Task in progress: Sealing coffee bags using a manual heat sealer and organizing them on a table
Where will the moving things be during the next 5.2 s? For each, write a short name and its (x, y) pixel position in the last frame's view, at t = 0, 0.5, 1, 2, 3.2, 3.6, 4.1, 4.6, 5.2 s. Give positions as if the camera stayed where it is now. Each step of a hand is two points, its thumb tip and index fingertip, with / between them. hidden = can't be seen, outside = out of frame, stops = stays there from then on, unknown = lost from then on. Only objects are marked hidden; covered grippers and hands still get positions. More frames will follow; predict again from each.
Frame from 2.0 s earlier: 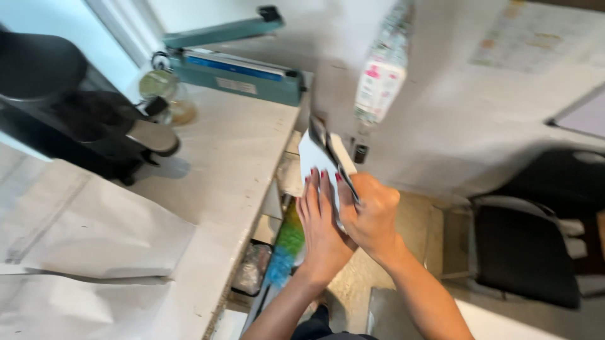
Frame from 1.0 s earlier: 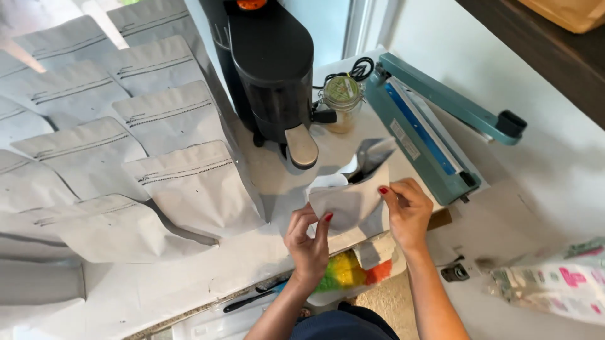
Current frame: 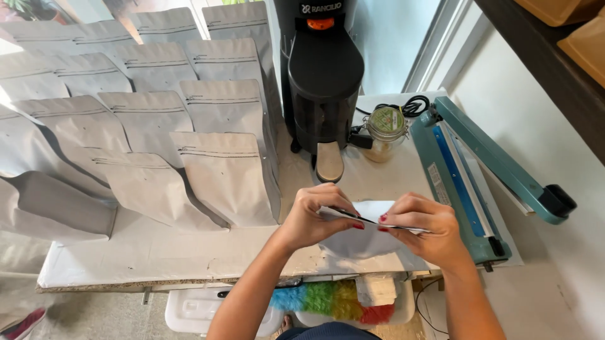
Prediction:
white coffee bag: (364, 229) (360, 212) (403, 213) (409, 207) (399, 211) (401, 211) (398, 210) (402, 210) (413, 198)
teal heat sealer lever arm: (504, 159) (504, 159) (504, 159) (504, 159) (490, 161) (470, 171) (463, 174) (458, 173) (494, 158)
left hand: (366, 223)/(353, 214) (375, 174)/(363, 178) (450, 188)/(436, 176) (449, 185)/(441, 183) (444, 184)/(436, 183) (451, 183)/(440, 181) (451, 184)/(440, 185) (455, 188)/(446, 181) (455, 175)/(451, 171)
right hand: (378, 222)/(383, 225) (397, 189)/(398, 206) (455, 205)/(443, 203) (455, 206)/(445, 211) (551, 165)/(532, 172) (498, 196)/(518, 192) (482, 208)/(506, 201) (479, 208)/(501, 199) (565, 177)/(596, 176)

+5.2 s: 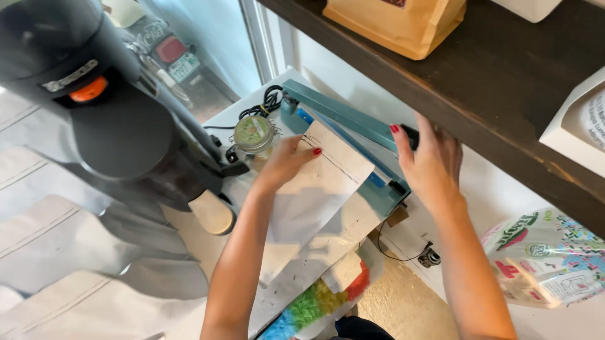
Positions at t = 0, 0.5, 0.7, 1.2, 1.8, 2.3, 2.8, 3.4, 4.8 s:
white coffee bag: (307, 194) (293, 217) (312, 232) (310, 219) (317, 194) (320, 193) (321, 192) (318, 198) (317, 200)
teal heat sealer lever arm: (350, 116) (355, 118) (355, 118) (355, 118) (355, 118) (355, 118) (355, 118) (355, 118) (344, 131)
left hand: (326, 154)/(323, 150) (317, 254)/(308, 251) (311, 230)/(277, 194) (309, 185)/(300, 197) (335, 147)/(328, 152) (336, 151)/(331, 156) (338, 149)/(332, 156) (336, 151)/(331, 157) (344, 153)/(335, 155)
right hand: (393, 122)/(413, 106) (291, 260)/(302, 230) (327, 226)/(330, 253) (342, 190)/(330, 217) (366, 166)/(349, 168) (349, 167)/(345, 174) (327, 196)/(335, 194) (441, 137)/(440, 142) (366, 165)/(380, 141)

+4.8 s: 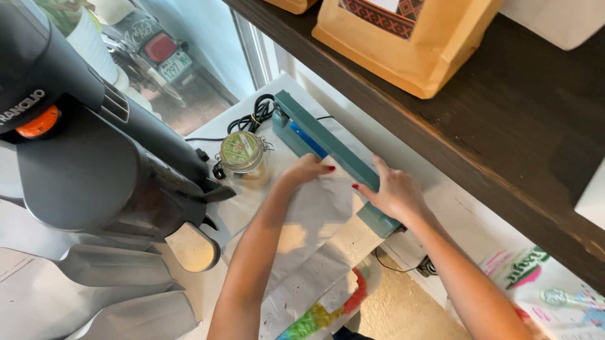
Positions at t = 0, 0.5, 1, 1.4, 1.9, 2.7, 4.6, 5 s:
white coffee bag: (307, 219) (318, 234) outside outside outside outside hidden hidden
teal heat sealer lever arm: (336, 148) (344, 134) (355, 134) stops
left hand: (336, 169)/(327, 169) (330, 193)/(327, 194) (313, 290)/(321, 266) outside outside outside outside outside
right hand: (358, 188)/(374, 161) (394, 167)/(405, 139) (319, 320)/(315, 322) (270, 314)/(283, 311) outside outside unknown

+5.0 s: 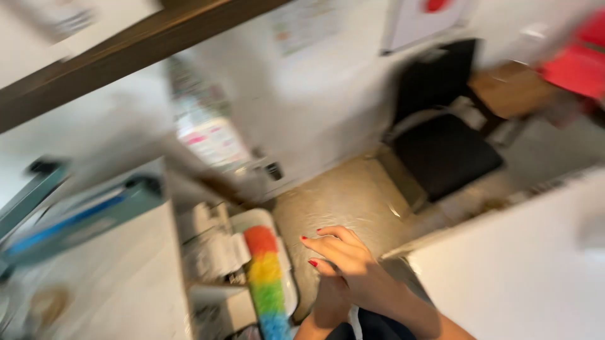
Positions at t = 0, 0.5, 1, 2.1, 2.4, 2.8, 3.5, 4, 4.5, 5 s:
left hand: (352, 276)/(360, 268) outside/(587, 327) (589, 296)/(594, 282) (553, 329)/(552, 332) (587, 294)/(597, 297) outside/(582, 332) (592, 336)/(581, 333) outside (571, 333)/(574, 334) outside
right hand: (314, 268)/(306, 246) (566, 305)/(516, 276) outside outside outside outside outside outside outside outside

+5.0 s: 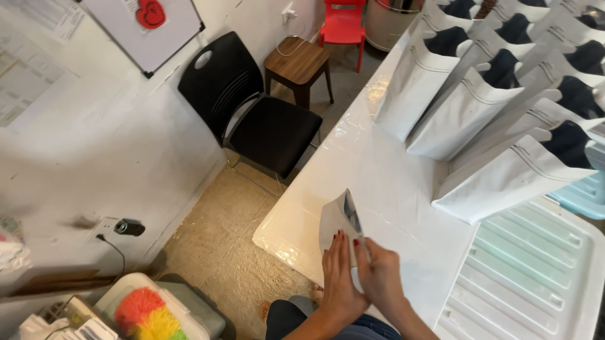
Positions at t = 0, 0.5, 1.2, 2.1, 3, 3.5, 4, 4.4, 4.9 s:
white coffee bag: (340, 227) (289, 260) outside outside outside outside outside outside outside
left hand: (365, 276)/(347, 236) (298, 250)/(302, 240) outside outside outside outside outside outside outside
right hand: (359, 242)/(358, 257) (317, 243)/(314, 218) outside outside outside outside outside outside outside

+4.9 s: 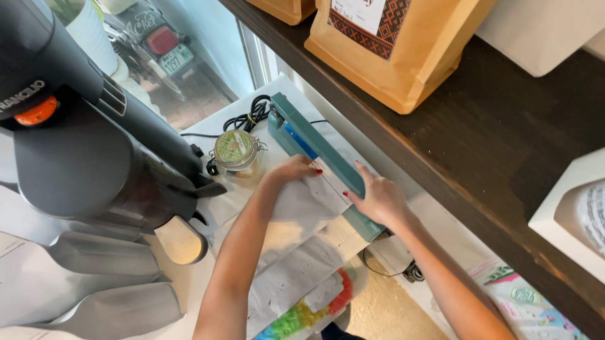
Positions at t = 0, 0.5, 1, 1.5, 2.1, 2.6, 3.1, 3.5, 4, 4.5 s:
white coffee bag: (295, 217) (290, 212) (278, 246) (300, 223) (308, 213) (300, 250) (259, 321) outside (214, 317) (219, 336)
teal heat sealer lever arm: (326, 154) (338, 140) (342, 142) stops
left hand: (324, 173)/(319, 172) (304, 169)/(304, 167) (306, 285)/(295, 258) (290, 187)/(285, 193) (318, 175)/(314, 183) (294, 212)/(289, 225) (222, 297)/(220, 324) outside outside (163, 296)/(157, 289)
right hand: (345, 195)/(356, 167) (380, 172)/(398, 148) (276, 273)/(286, 230) (333, 211)/(322, 205) (368, 184)/(353, 189) (365, 229)/(353, 242) (306, 287)/(306, 277) outside/(222, 327) (267, 287)/(257, 283) (236, 270)/(239, 273)

